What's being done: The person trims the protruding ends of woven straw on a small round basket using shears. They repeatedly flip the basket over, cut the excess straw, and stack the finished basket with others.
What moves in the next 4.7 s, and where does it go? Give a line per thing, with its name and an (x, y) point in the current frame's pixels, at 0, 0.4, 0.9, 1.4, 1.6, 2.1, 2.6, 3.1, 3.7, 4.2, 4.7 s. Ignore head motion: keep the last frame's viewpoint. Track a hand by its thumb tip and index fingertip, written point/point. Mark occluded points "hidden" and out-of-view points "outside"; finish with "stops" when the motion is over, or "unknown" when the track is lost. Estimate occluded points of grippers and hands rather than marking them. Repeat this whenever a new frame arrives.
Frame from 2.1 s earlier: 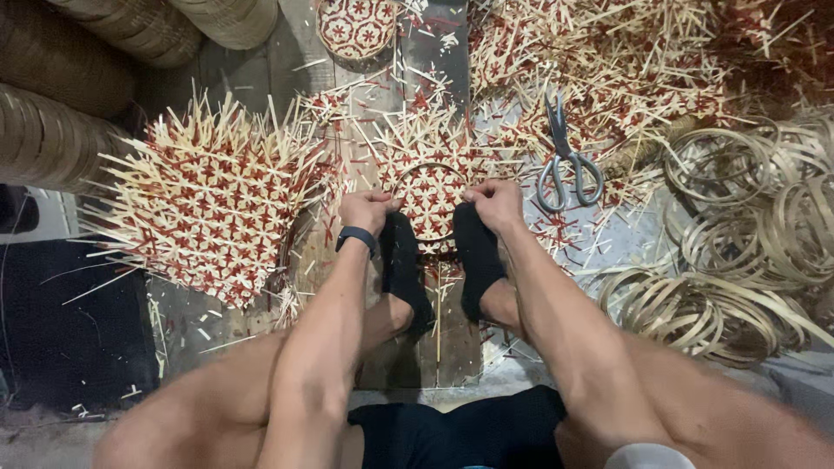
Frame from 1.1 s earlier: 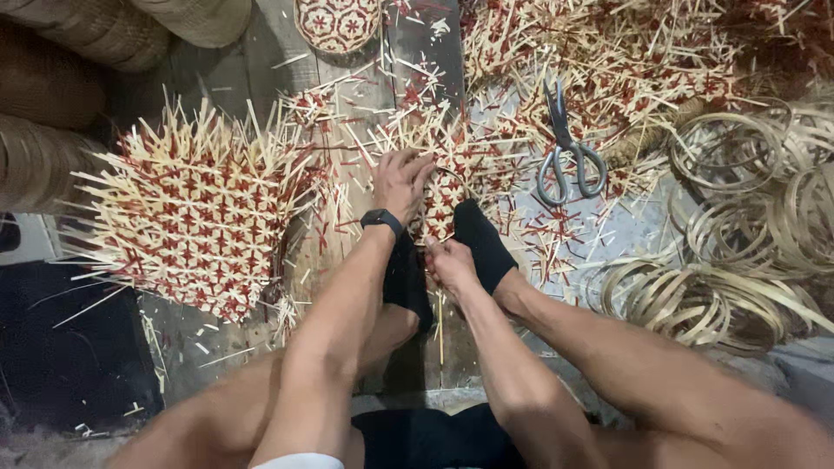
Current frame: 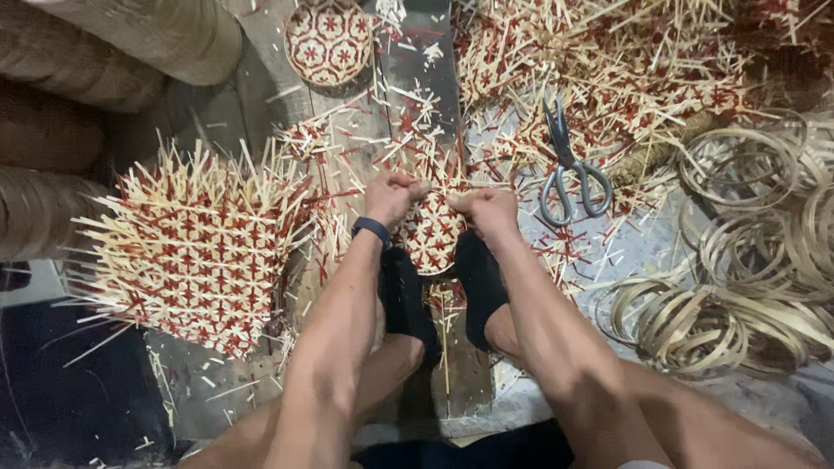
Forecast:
metal shears: (568, 164) (568, 164) (568, 164) (568, 164) (568, 164) (559, 172) (557, 264) (536, 274) (523, 256) (507, 222) (502, 205)
small round red-patterned woven basket: (431, 228) (425, 232) (420, 232) (430, 206) (462, 183) (435, 221) (428, 200) (432, 198) (444, 201) stops
round wooden mold block: hidden hidden hidden hidden hidden hidden (431, 209) (437, 207) (449, 205) stops
left hand: (425, 185)/(410, 185) (393, 210)/(389, 210) (387, 207)/(386, 210) (407, 199)/(383, 178) (435, 230)/(435, 219) (425, 257)/(425, 227) (450, 238)/(428, 196) (450, 224)/(411, 184) (462, 227)/(419, 198) stops
right hand: (454, 192)/(461, 194) (399, 191)/(416, 196) (395, 190)/(415, 194) (617, 156)/(641, 141) (606, 210)/(612, 207) (554, 209)/(579, 186) (548, 286)/(570, 284) (526, 292)/(549, 274) (510, 269)/(538, 266) (514, 243)/(538, 231) (507, 222)/(536, 206)

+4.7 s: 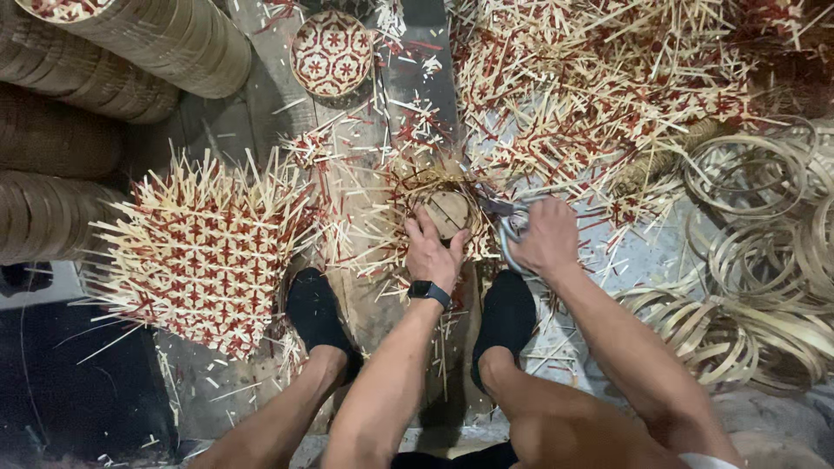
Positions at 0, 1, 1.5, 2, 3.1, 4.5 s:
small round red-patterned woven basket: (442, 211) (446, 212) (447, 219) (443, 219) (443, 229) (431, 235)
round wooden mold block: (446, 214) (453, 220) (453, 226) (450, 226) (451, 234) (438, 238)
clump of straw trimmings: hidden hidden (518, 225) (514, 230) (534, 236) (532, 241)
left hand: (466, 231)/(415, 202) (464, 240)/(428, 210) (469, 244)/(433, 204) (460, 247)/(435, 206) (460, 254)/(439, 213) (449, 261)/(427, 219)
right hand: (508, 230)/(538, 214) (530, 217)/(538, 204) (524, 228)/(537, 205) (523, 217)/(534, 210) (531, 196)/(525, 207) (529, 218)/(534, 213)

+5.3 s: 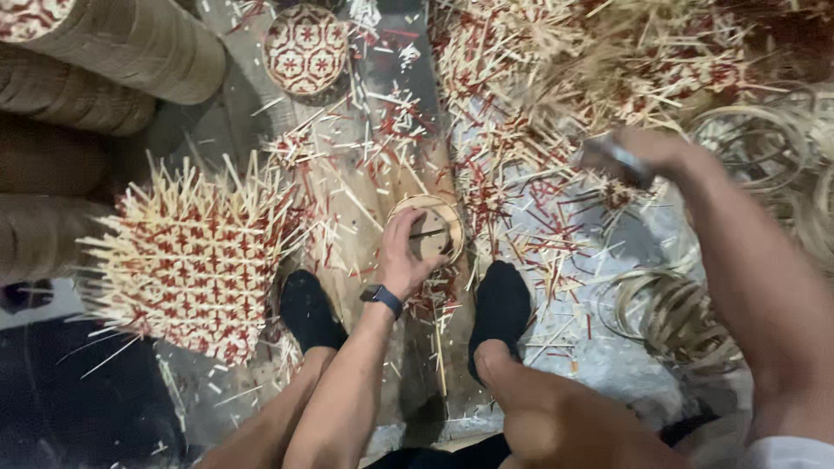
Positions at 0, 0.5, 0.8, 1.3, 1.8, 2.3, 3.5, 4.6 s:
metal shears: (602, 151) (616, 124) (580, 138) (538, 182) stops
small round red-patterned woven basket: (426, 229) (427, 230) (427, 233) (437, 234) (445, 236) (449, 244) (437, 232) (432, 238)
round wooden mold block: (429, 234) (429, 231) (432, 235) (449, 245) (449, 245) (449, 245) (436, 230) (428, 263)
clump of straw trimmings: (586, 85) (554, 50) (562, 24) hidden hidden hidden hidden hidden
left hand: (445, 258)/(419, 211) (437, 244)/(409, 207) (414, 213)/(391, 196) (432, 197)/(428, 196) (439, 206)/(432, 195) (445, 211)/(440, 202) (412, 244)/(418, 235) (392, 220)/(399, 225)
right hand: (582, 163)/(588, 174) (605, 129)/(621, 137) (564, 158)/(585, 152) (462, 223)/(467, 218) (461, 218)/(462, 205) (461, 214)/(466, 210) (472, 250)/(468, 251) (440, 253)/(444, 205)

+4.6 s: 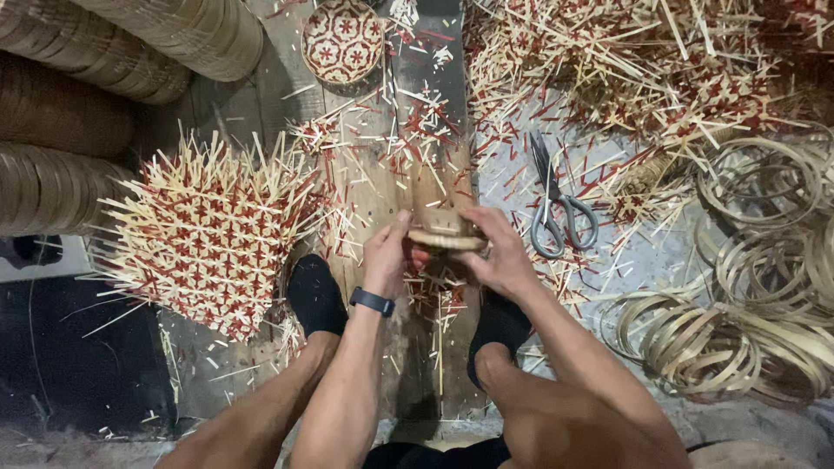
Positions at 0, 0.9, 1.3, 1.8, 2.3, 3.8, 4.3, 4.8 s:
small round red-patterned woven basket: (446, 240) (438, 235) (425, 238) (430, 220) (374, 224) (438, 244) (439, 244) (439, 233)
round wooden mold block: (444, 261) (436, 230) (432, 216) (436, 224) (439, 222) hidden hidden hidden
left hand: (407, 218)/(413, 225) (437, 222)/(419, 193) (396, 209)/(416, 208) (400, 209)/(409, 216) (323, 206)/(348, 198) (403, 234)/(398, 227) (401, 243)/(398, 239) (396, 267)/(417, 250)
right hand: (453, 255)/(461, 208) (442, 233)/(454, 198) (423, 268)/(432, 236) (416, 247)/(446, 195) (463, 227)/(451, 230) (464, 215)/(467, 210) (476, 225)/(475, 226) (499, 296)/(501, 293)

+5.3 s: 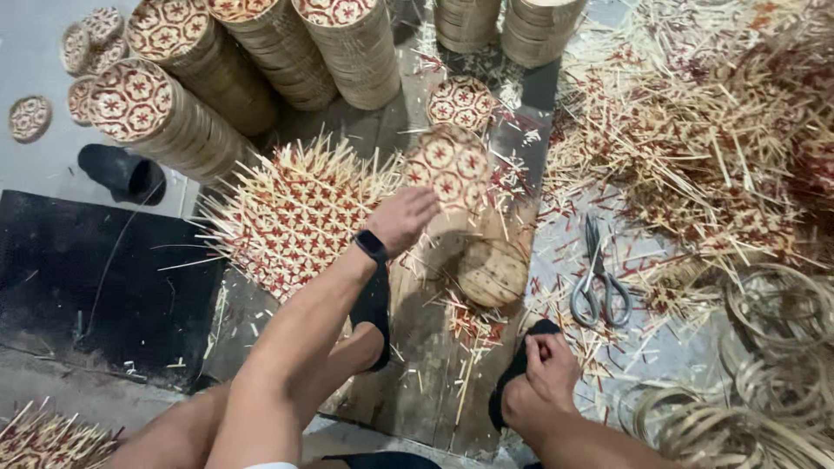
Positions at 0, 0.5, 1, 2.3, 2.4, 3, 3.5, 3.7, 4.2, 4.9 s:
small round red-patterned woven basket: (447, 169) (448, 99) (460, 108) stops
red and cream woven straw sheet: (302, 221) (302, 221) (302, 221) (304, 216) (303, 220) (451, 233) (482, 272) (482, 270) (485, 266) (477, 269)
left hand: (418, 219)/(435, 205) (439, 146)/(446, 138) (449, 151)/(457, 143) (357, 254)/(322, 209) (351, 258)/(321, 218) (437, 272)/(447, 259) (449, 277)/(432, 264) (446, 272)/(433, 266) (464, 318)/(485, 282) (456, 323)/(475, 284)
right hand: (529, 341)/(532, 345) (527, 355)/(531, 357) (523, 369)/(528, 369) (522, 325)/(527, 322) (513, 300)/(517, 297) (547, 287)/(523, 286) (514, 288)/(518, 288) (513, 286)/(515, 285) (504, 286)/(507, 289) outside

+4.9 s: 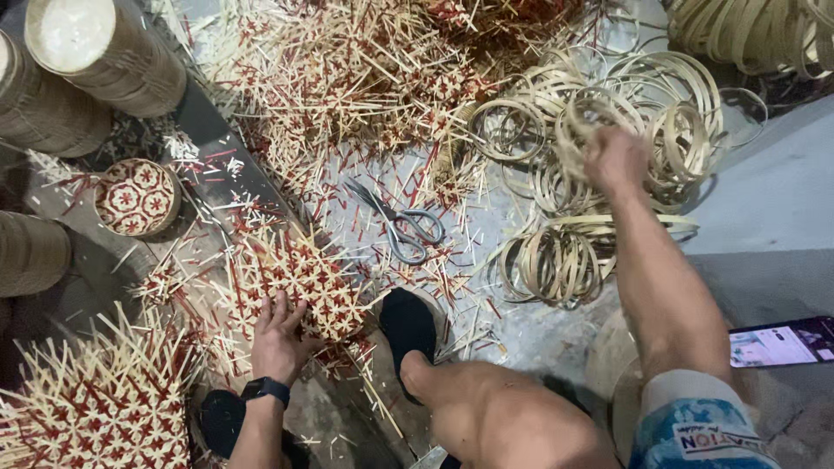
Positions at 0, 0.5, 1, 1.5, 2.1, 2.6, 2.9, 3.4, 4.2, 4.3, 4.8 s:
red and cream woven straw sheet: (293, 289) (291, 287) (275, 289) stops
thin bamboo hoop: (599, 134) (553, 171) (408, 175) (333, 300) (319, 361) (235, 280) (272, 309) (300, 286) stops
left hand: (320, 344)/(304, 301) (318, 341)/(302, 299) (326, 254)/(344, 242) (268, 292)/(272, 259) (175, 287)/(249, 324) (140, 298)/(177, 292) (197, 276)/(201, 301) (253, 294)/(251, 294) (270, 304)/(262, 305) (265, 301)/(257, 300) (263, 303)/(261, 296)
right hand: (590, 143)/(596, 140) (529, 199)/(542, 197) (478, 179)/(473, 187) (298, 280)/(275, 242) (245, 340)/(224, 327) (265, 227)/(266, 243) (270, 237)/(295, 258) (321, 254)/(328, 245) (323, 260)/(327, 253) (324, 261)/(327, 253) (330, 266)/(333, 259)

